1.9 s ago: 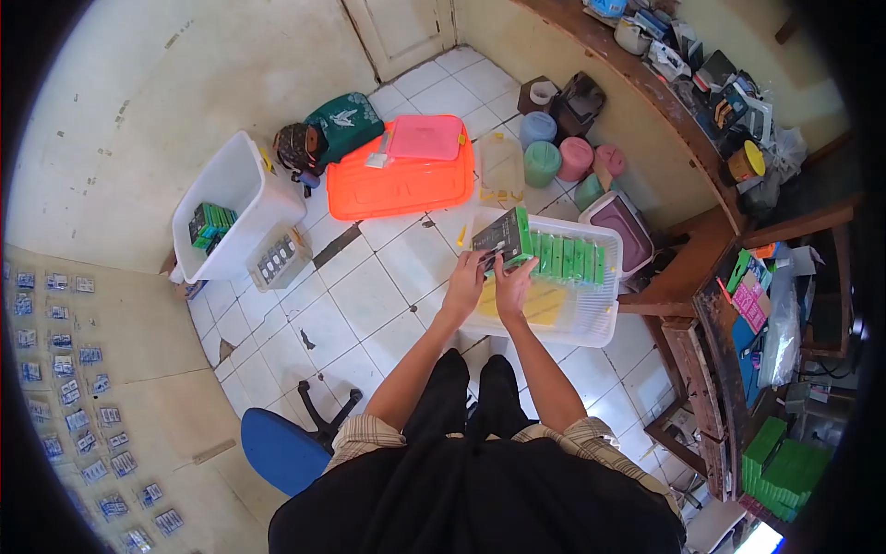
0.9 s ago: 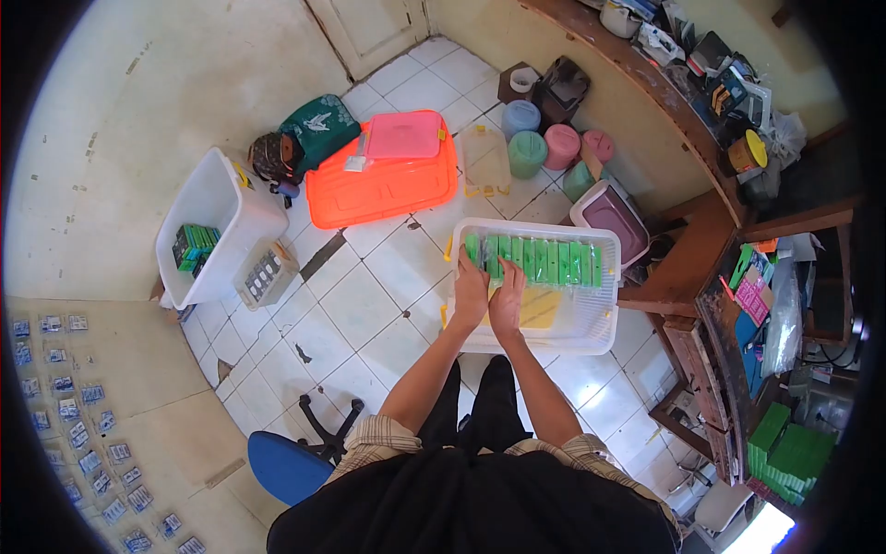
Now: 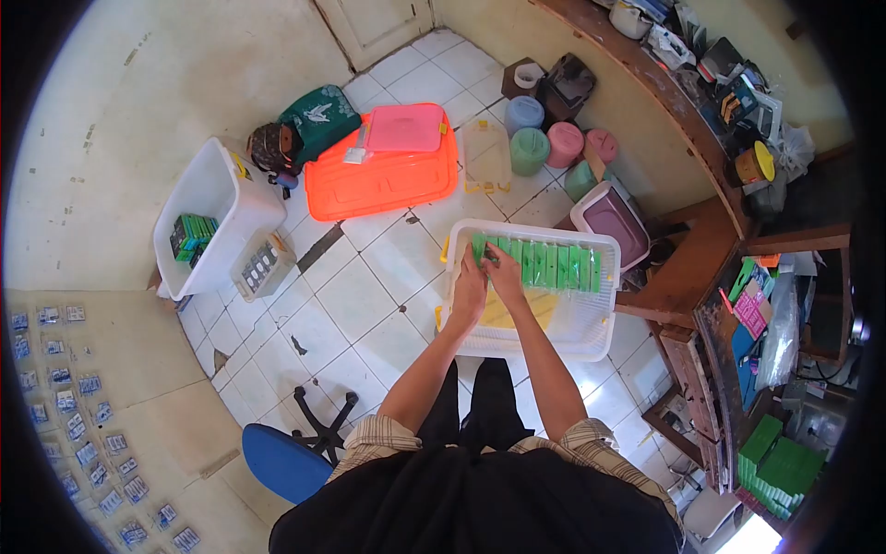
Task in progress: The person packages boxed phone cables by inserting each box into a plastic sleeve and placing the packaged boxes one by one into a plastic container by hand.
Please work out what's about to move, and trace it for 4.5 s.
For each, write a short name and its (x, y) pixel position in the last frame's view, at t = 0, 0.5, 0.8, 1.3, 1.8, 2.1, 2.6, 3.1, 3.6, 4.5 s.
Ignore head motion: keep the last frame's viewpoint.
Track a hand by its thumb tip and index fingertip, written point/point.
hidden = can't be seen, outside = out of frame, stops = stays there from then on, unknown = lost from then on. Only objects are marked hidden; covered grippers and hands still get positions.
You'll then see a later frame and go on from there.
green and black cable box in clear wrap: (480, 251) (483, 255) (465, 263) stops
green and black cable box: hidden hidden hidden (764, 441) (764, 441) (764, 441) (764, 441) (766, 446) (771, 420) (761, 366)
left hand: (484, 269)/(467, 244) (481, 277)/(471, 252) (510, 326)/(517, 297) (466, 394)/(463, 384) (562, 409)/(564, 402) (688, 463)/(691, 462) (773, 438)/(786, 422) (780, 439)/(785, 434) (773, 415)/(776, 406) (759, 361)/(766, 347)
right hand: (479, 260)/(484, 242) (486, 275)/(488, 252) (538, 360)/(538, 349) (547, 470)/(547, 470) (580, 465)/(578, 462) (698, 471)/(699, 465) (753, 467)/(767, 466) (743, 458)/(759, 456) (750, 444)/(766, 440) (761, 382)/(776, 372)

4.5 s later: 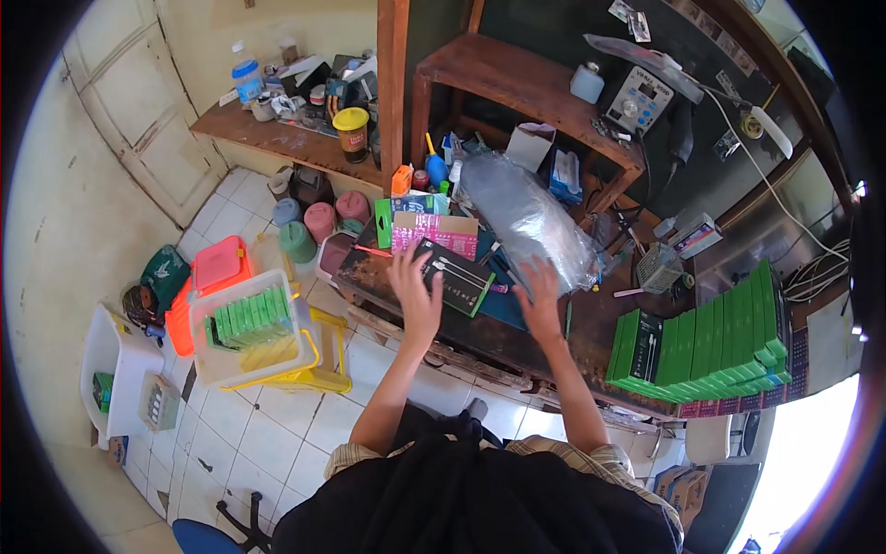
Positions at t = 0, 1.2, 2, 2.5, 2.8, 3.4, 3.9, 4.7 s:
green and black cable box: (453, 276) (466, 288) (466, 288) (466, 288) (452, 277) (521, 171) (540, 162) (509, 213)
clear plastic sleeve: hidden (558, 272) (479, 289) (428, 310) (425, 314) (434, 306) (449, 315) (440, 330)
left hand: (434, 272)/(424, 254) (534, 278)/(531, 272) (469, 265)/(441, 266) (402, 263)/(395, 259) (388, 264)/(379, 258) (423, 268)/(419, 256) (461, 270)/(453, 261) (418, 278)/(416, 266)
right hand: (511, 292)/(518, 266) (578, 262)/(579, 258) (495, 236)/(488, 230) (456, 229)/(451, 219) (449, 276)/(456, 236) (539, 182)/(516, 176) (521, 202)/(512, 180) (506, 271)/(502, 233)

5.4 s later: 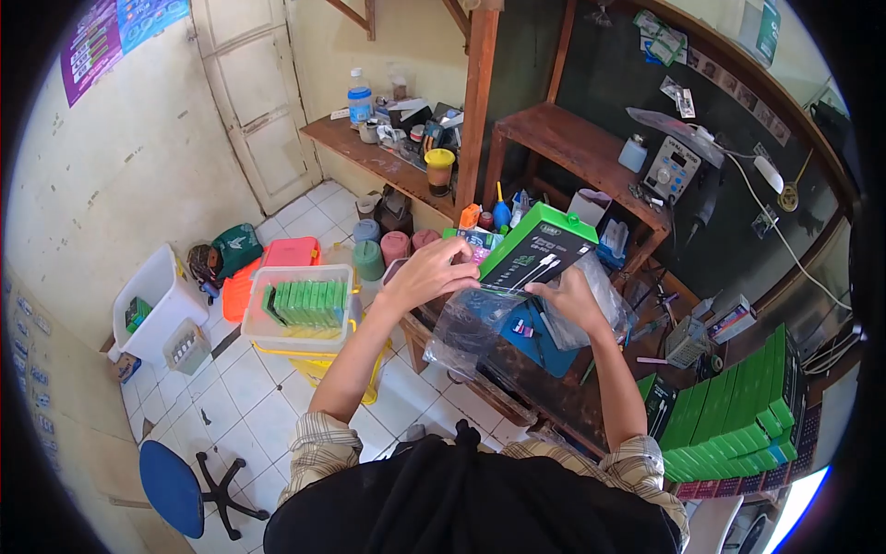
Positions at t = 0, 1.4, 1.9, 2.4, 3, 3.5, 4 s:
green and black cable box: (537, 251) (540, 255) (545, 229) (531, 252) (518, 261) (519, 284) (520, 292)
clear plastic sleeve: (467, 328) (465, 320) (480, 314) (501, 325) (507, 317) (511, 313) (510, 321)
left hand: (476, 290)/(470, 278) (487, 277)/(484, 267) (503, 259)/(484, 224) (501, 285)/(503, 203) (501, 275)/(500, 245) (511, 275)/(507, 266) (520, 259)/(515, 248)
right hand: (528, 289)/(539, 264) (531, 290)/(542, 264) (534, 277)/(564, 233) (539, 288)/(570, 230) (539, 281)/(548, 257) (544, 282)/(547, 278) (546, 280)/(550, 274)

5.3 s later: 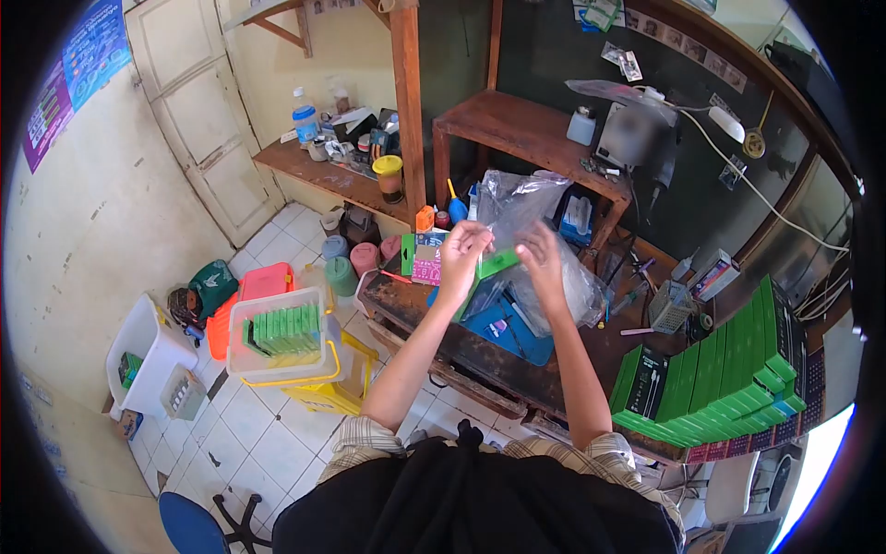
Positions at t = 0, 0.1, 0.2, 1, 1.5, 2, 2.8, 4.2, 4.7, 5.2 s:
green and black cable box: (489, 278) (483, 278) (479, 280) (446, 293) (433, 293) (428, 296) (428, 295) (328, 325) (239, 369) (235, 328)
clear plastic sleeve: (516, 215) (511, 210) (506, 208) (443, 222) (426, 221) (423, 237) (428, 286) (328, 325) (239, 369) (235, 328)
left hand: (488, 235)/(485, 232) (479, 230)/(476, 226) (472, 227)/(470, 222) (418, 241)/(417, 248) (403, 252)/(405, 263) (398, 255)/(393, 270) (422, 296)/(410, 269) (316, 344)/(316, 345) (218, 382)/(229, 383) (220, 337)/(224, 341)
right hand: (516, 245)/(529, 221) (508, 243)/(512, 230) (507, 238)/(507, 233) (461, 253)/(467, 256) (448, 242)/(451, 247) (446, 246)/(450, 253) (443, 270)/(444, 277) (347, 322)/(356, 332) (241, 329)/(255, 308) (236, 328)/(241, 303)

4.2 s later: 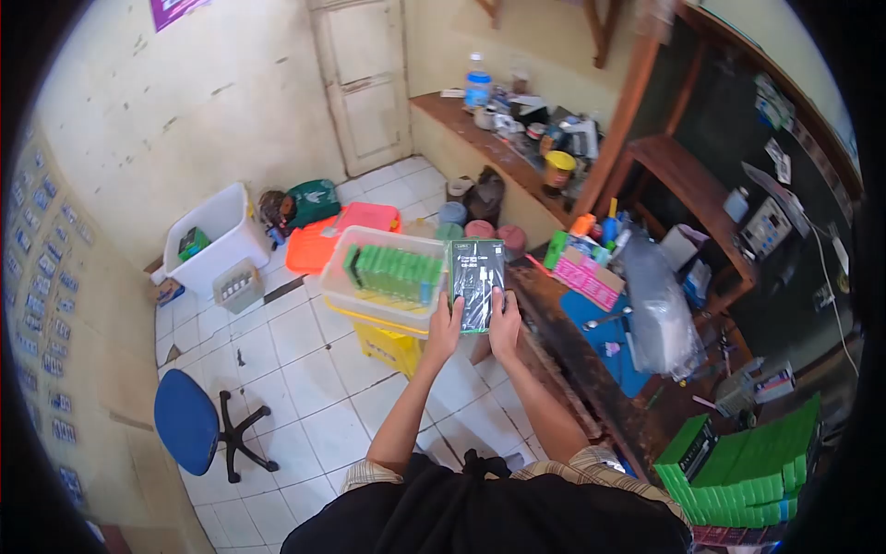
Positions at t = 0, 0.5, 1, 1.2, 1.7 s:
green and black cable box: (476, 284) (351, 289) (353, 248) (372, 229) (368, 225)
clear plastic sleeve: (476, 284) (351, 289) (353, 248) (372, 229) (368, 225)
left hand: (459, 297)/(452, 298) (321, 293)/(329, 298) (332, 250)/(331, 255) (345, 256)/(341, 255) (358, 271)/(351, 264)
right hand: (498, 288)/(497, 301) (375, 251)/(394, 237) (358, 248)/(372, 227) (374, 236)/(391, 219) (369, 233)/(388, 221)

